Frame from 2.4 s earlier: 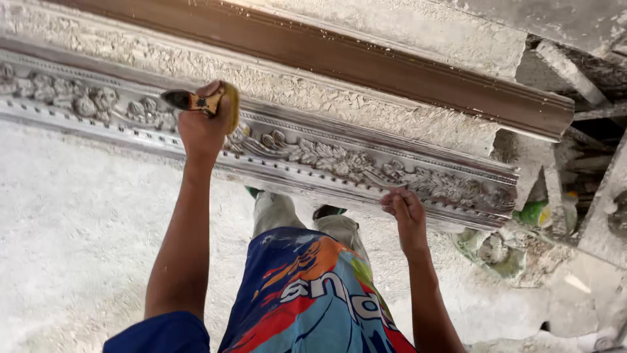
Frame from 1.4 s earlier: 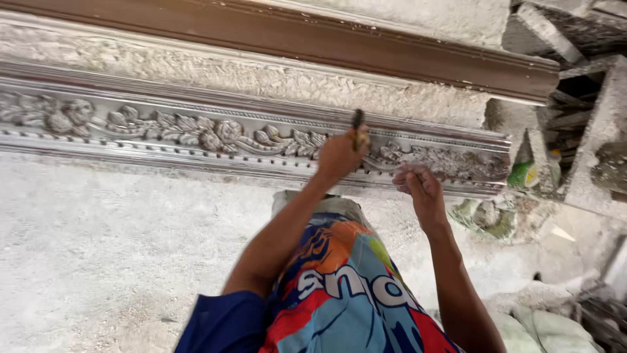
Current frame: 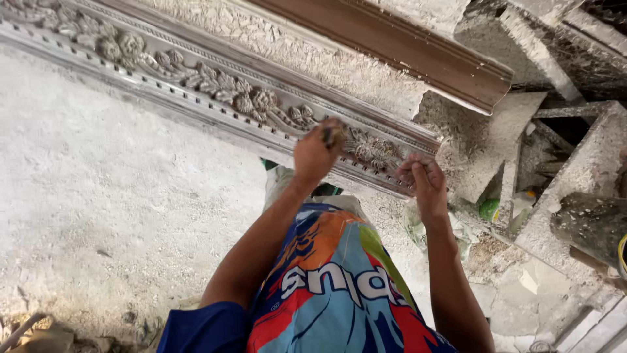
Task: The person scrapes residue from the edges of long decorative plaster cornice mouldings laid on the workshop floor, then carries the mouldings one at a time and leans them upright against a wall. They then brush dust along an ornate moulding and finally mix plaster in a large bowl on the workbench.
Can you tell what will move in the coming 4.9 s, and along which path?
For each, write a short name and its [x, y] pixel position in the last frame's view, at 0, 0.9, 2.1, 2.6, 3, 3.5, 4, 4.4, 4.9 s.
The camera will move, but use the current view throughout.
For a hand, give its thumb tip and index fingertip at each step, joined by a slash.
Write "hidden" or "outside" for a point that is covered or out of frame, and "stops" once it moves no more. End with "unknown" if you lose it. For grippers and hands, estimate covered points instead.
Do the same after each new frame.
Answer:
paintbrush with black-tipped wooden handle: [333, 135] [259, 84] [451, 167] [429, 191] [380, 142] [426, 189] [384, 153] [260, 81] [101, 13]
left hand: [333, 133]/[329, 125] [282, 84]/[280, 85] [450, 165]/[450, 153] [438, 200]/[449, 186] [389, 144]/[391, 131] [431, 192]/[439, 177] [390, 157]/[391, 147] [266, 87]/[259, 79] [104, 14]/outside
right hand: [417, 165]/[411, 159] [450, 188]/[446, 180] [450, 198]/[445, 192] [451, 223]/[448, 215] [456, 225]/[452, 217] [461, 218]/[457, 210] [460, 190]/[456, 182] [391, 139]/[387, 133] [215, 87]/[212, 85]

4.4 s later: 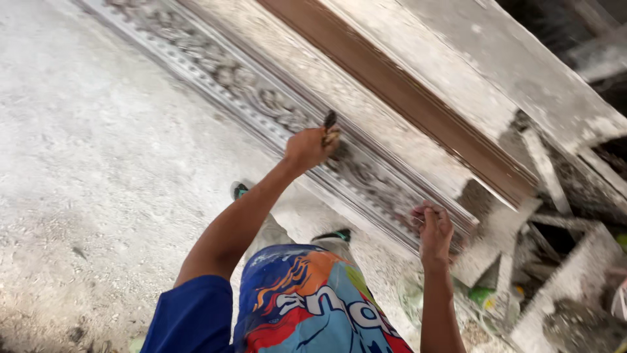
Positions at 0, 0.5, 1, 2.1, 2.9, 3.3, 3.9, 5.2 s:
paintbrush with black-tipped wooden handle: [331, 133] [206, 40] outside outside outside outside outside outside
left hand: [336, 139]/[330, 131] [226, 50]/[223, 36] outside outside outside outside outside outside
right hand: [428, 209]/[425, 203] [295, 129]/[291, 126] [171, 23]/[171, 26] outside outside outside outside outside

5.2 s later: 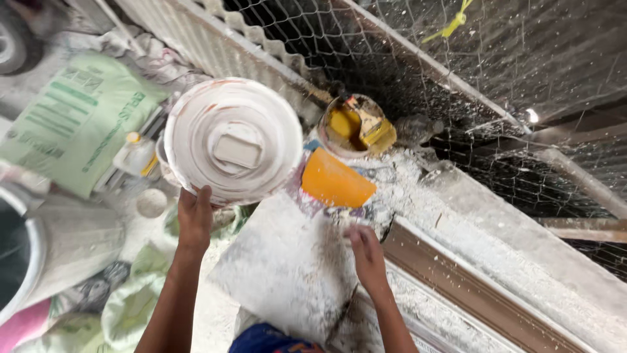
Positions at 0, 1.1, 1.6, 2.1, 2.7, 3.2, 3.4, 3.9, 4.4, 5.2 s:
large plaster-coated brown bowl: [233, 142] [277, 250] [266, 251] [260, 253] [260, 253] [260, 253] [260, 253] [260, 253] [260, 255] [334, 268]
black rectangular plastic scoop: [237, 151] hidden [267, 250] [266, 250] [273, 227] [282, 233] [280, 237] [261, 218] [246, 218] [190, 200]
left hand: [207, 188]/[205, 172] [251, 267]/[244, 235] [221, 263]/[202, 235] [254, 270]/[233, 222] [263, 222]/[241, 204] [268, 220]/[267, 214] [266, 219]/[259, 213] [274, 232]/[250, 206] [228, 203]/[247, 193] [214, 202]/[198, 190]
right hand: [356, 237]/[354, 226] [309, 215]/[316, 196] [281, 252]/[275, 223] [276, 264]/[283, 221] [283, 223]/[302, 218] [292, 224]/[278, 220] [295, 216]/[276, 221] [288, 227]/[288, 218] [298, 238]/[297, 227] [377, 292]/[381, 276]

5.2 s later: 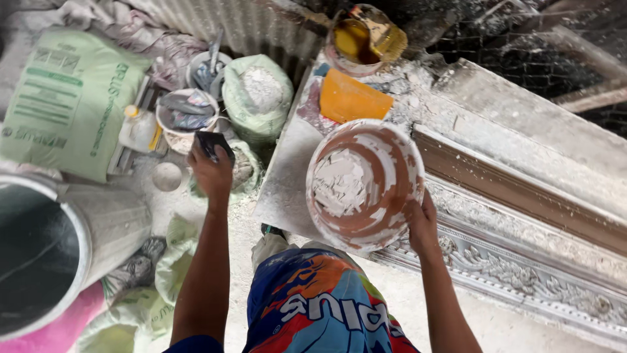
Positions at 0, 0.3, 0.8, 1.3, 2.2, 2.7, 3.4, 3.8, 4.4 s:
large plaster-coated brown bowl: [364, 185] [351, 211] [344, 208] [308, 191] [302, 182] [303, 182] [308, 189] [308, 189] [299, 193]
black rectangular plastic scoop: [213, 148] [283, 119] [359, 104] stops
plaster-stained metal scraper: [375, 128] [375, 128] [375, 128] [375, 128] [375, 128] [384, 137] [398, 152] [301, 156] [323, 175]
left hand: [236, 146]/[216, 138] [291, 111]/[278, 104] [347, 95]/[343, 104] [297, 168]/[304, 141] [283, 143]/[287, 128] [287, 136]/[272, 123] [309, 149]/[299, 117] [312, 164]/[306, 146] [317, 186]/[318, 165]
right hand: [409, 199]/[409, 185] [398, 225]/[402, 209] [389, 226]/[398, 204] [349, 144]/[347, 130] [308, 133]/[304, 119] [362, 114]/[361, 104] [398, 174]/[405, 165] [332, 196]/[334, 174] [335, 140]/[326, 135]

